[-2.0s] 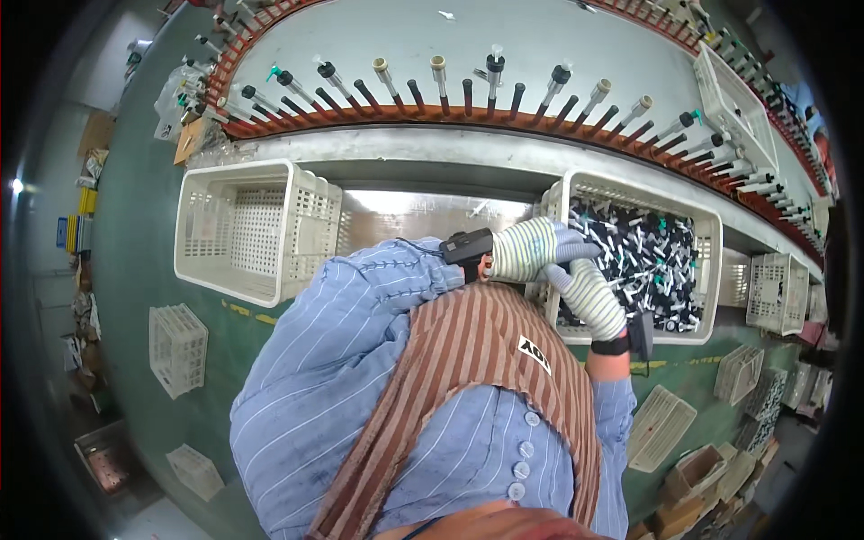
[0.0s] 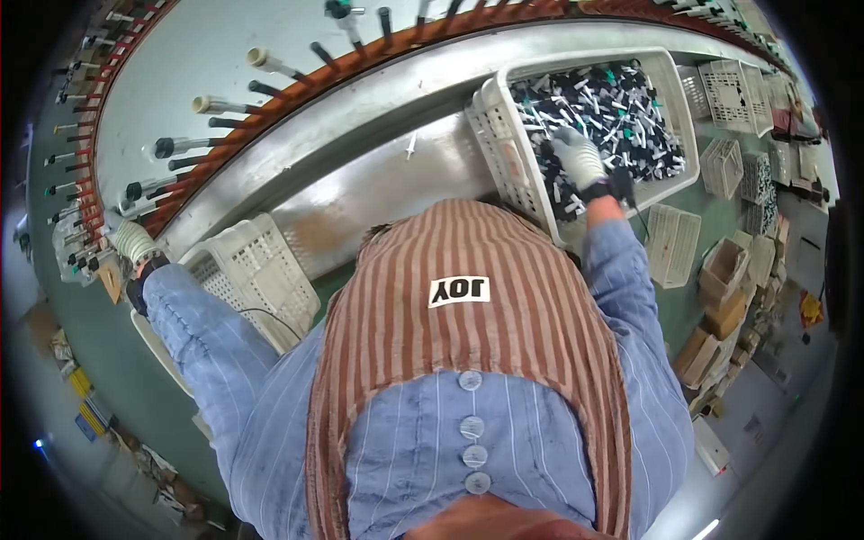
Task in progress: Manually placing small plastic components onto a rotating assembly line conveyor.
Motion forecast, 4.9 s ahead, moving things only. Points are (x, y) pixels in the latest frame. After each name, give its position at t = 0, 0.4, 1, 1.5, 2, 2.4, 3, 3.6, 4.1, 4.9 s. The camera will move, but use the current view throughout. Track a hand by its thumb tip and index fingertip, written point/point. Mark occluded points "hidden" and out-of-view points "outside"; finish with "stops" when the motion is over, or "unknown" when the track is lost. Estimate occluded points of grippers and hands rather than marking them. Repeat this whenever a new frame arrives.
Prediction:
black and white plastic pump head: hidden hidden hidden hidden hidden hidden (223, 143) (130, 205) (109, 235) (109, 235)
left hand: (113, 213)/(113, 218) (292, 195)/(296, 180) (128, 200)/(150, 172) (165, 198)/(163, 200) (107, 226)/(117, 223) (250, 191)/(246, 181) (239, 132)/(244, 114) (130, 190)/(150, 185) (156, 239)/(150, 240) (252, 133)/(254, 127)
right hand: (555, 141)/(558, 133) (555, 121)/(550, 114) (512, 129)/(502, 109) (522, 118)/(520, 104) (540, 145)/(549, 142) (518, 119)/(521, 114) (467, 137)/(458, 122) (564, 128)/(566, 125) (545, 148)/(558, 149) (476, 150)/(463, 139)

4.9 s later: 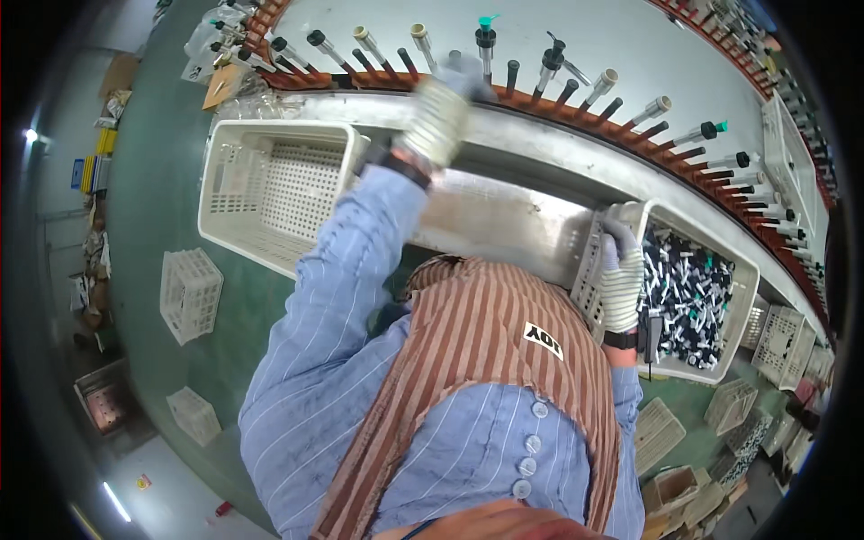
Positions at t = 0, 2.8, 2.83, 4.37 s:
left hand: (474, 87)/(479, 86) (378, 86)/(367, 74) (400, 106)/(395, 90) (344, 33)/(352, 42)
right hand: (606, 235)/(603, 221) (626, 249)/(633, 246) (633, 249)/(640, 249) (676, 254)/(673, 245)

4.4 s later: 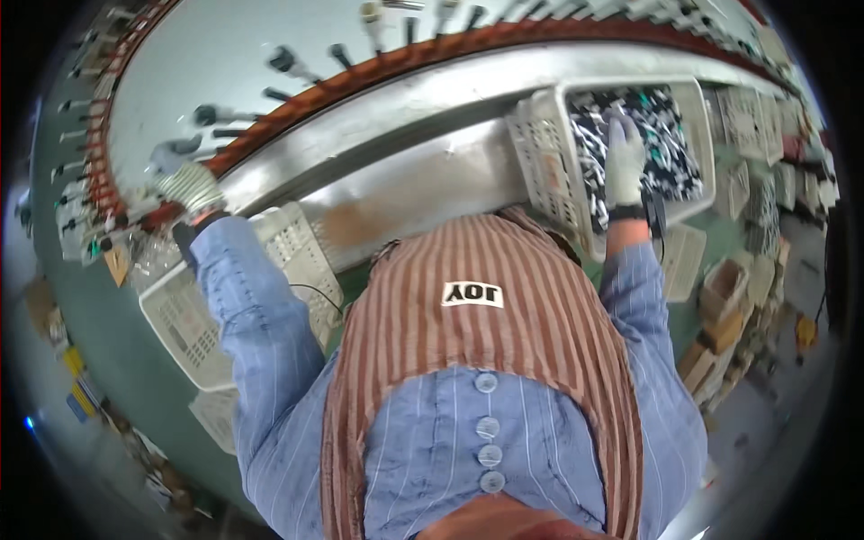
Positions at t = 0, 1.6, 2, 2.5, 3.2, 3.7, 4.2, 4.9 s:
black and white plastic pump head: hidden (201, 128) (159, 159) (137, 200) hidden hidden hidden hidden
black and white plastic pump head: hidden hidden hidden hidden (280, 61) (208, 110) (157, 161) (157, 161)
left hand: (169, 144)/(183, 143) (212, 134)/(208, 130) (149, 156)/(161, 155) (447, 153)/(444, 139) (267, 67)/(268, 67) (190, 103)/(209, 106) (450, 146)/(454, 145) (232, 67)/(256, 60)
right hand: (615, 121)/(606, 113) (627, 140)/(617, 122) (574, 142)/(575, 135) (596, 123)/(589, 115) (621, 136)/(615, 123) (563, 133)/(571, 126) (585, 136)/(588, 135) (606, 171)/(609, 170)

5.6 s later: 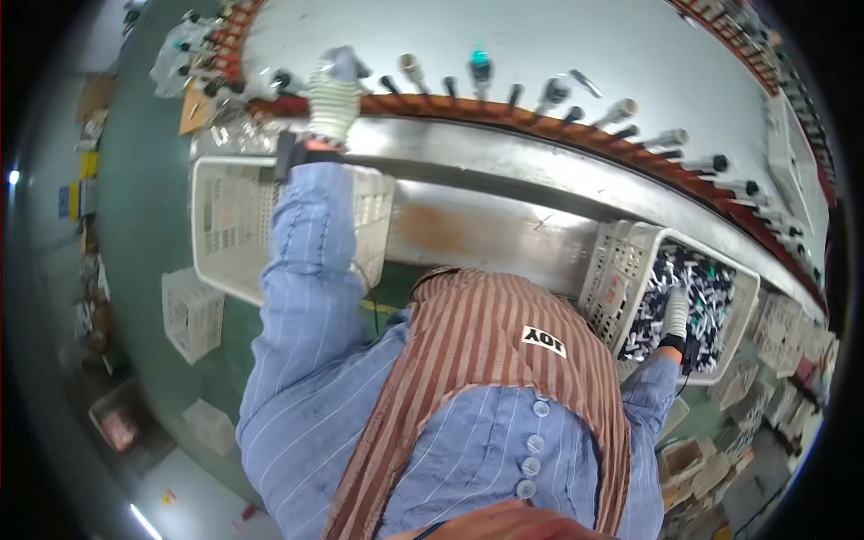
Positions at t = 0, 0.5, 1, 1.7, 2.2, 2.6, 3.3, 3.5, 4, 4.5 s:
black and white plastic pump head: (355, 66) (290, 75) hidden hidden hidden hidden hidden hidden hidden hidden
black and white plastic pump head: hidden (671, 128) (544, 76) (304, 74) (304, 74) (304, 74) (304, 74) (304, 74) (304, 74) hidden
black and white plastic pump head: hidden hidden hidden hidden hidden hidden (424, 44) (412, 61) (318, 70) (380, 62)
black and white plastic pump head: hidden hidden hidden hidden hidden hidden (657, 258) (671, 228) (585, 83) (502, 54)
left hand: (358, 67)/(353, 66) (301, 94)/(290, 86) (394, 166)/(395, 151) (636, 307)/(644, 307) (642, 296)/(646, 289) (647, 198)/(645, 189) (412, 13)/(439, 28) (407, 51)/(406, 60) (314, 64)/(315, 68) (470, 153)/(471, 143)
right hand: (667, 284)/(663, 287) (665, 109)/(652, 100) (508, 74)/(518, 68) (642, 311)/(643, 304) (631, 310)/(640, 299) (678, 300)/(680, 297) (679, 233)/(669, 231) (702, 212)/(685, 210) (589, 88)/(584, 86) (659, 293)/(657, 290)

